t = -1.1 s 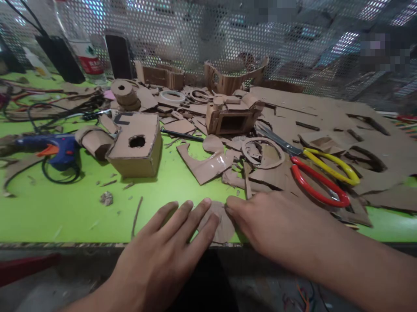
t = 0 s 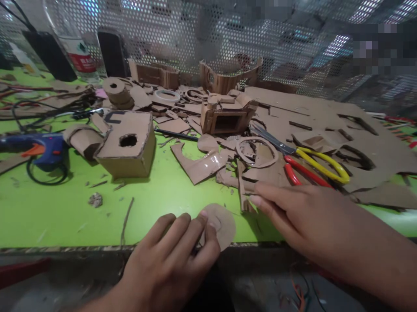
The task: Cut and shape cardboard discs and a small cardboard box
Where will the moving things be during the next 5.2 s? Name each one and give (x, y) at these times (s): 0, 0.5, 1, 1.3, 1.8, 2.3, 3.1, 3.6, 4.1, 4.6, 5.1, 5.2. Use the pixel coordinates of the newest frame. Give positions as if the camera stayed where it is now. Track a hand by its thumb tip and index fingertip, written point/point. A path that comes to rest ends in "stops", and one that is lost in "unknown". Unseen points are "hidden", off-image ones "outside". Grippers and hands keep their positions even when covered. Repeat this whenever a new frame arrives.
round cardboard disc: (217, 227) (217, 224) (218, 226) (218, 225) (217, 227) (212, 173) (222, 125) (214, 125) (208, 130) stops
thin craft knife: (251, 180) (276, 183) (305, 187) (342, 219) hidden hidden hidden hidden hidden hidden hidden hidden
left hand: (201, 239)/(212, 232) (189, 238)/(213, 231) (194, 236)/(211, 232) (195, 234)/(211, 232) (217, 238)/(212, 230) (220, 175)/(210, 158) (227, 115)/(213, 130) (209, 123)/(210, 130) (210, 125)/(207, 132) (212, 124)/(208, 132) (216, 128)/(210, 130) (219, 130)/(211, 131)
right hand: (251, 200)/(254, 209) (236, 207)/(240, 216) (235, 208)/(235, 214) (246, 216)/(236, 222) (249, 165)/(251, 170) (211, 140)/(204, 138) (219, 113)/(216, 120) (215, 122)/(215, 119) (206, 132)/(208, 129) (202, 130)/(205, 126) (204, 128)/(209, 125) (203, 131)/(207, 128)

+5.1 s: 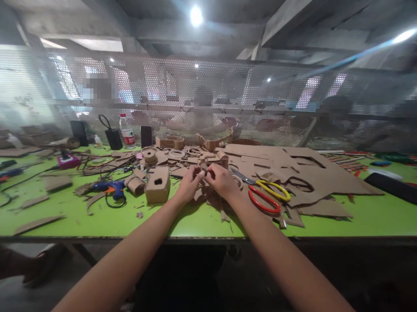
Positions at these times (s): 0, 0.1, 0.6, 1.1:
left hand: (206, 172)/(204, 174) (208, 173)/(204, 174) (203, 169)/(203, 174) (197, 165)/(197, 171)
right hand: (202, 173)/(205, 171) (201, 174)/(204, 172) (203, 172)/(206, 174) (219, 159)/(221, 160)

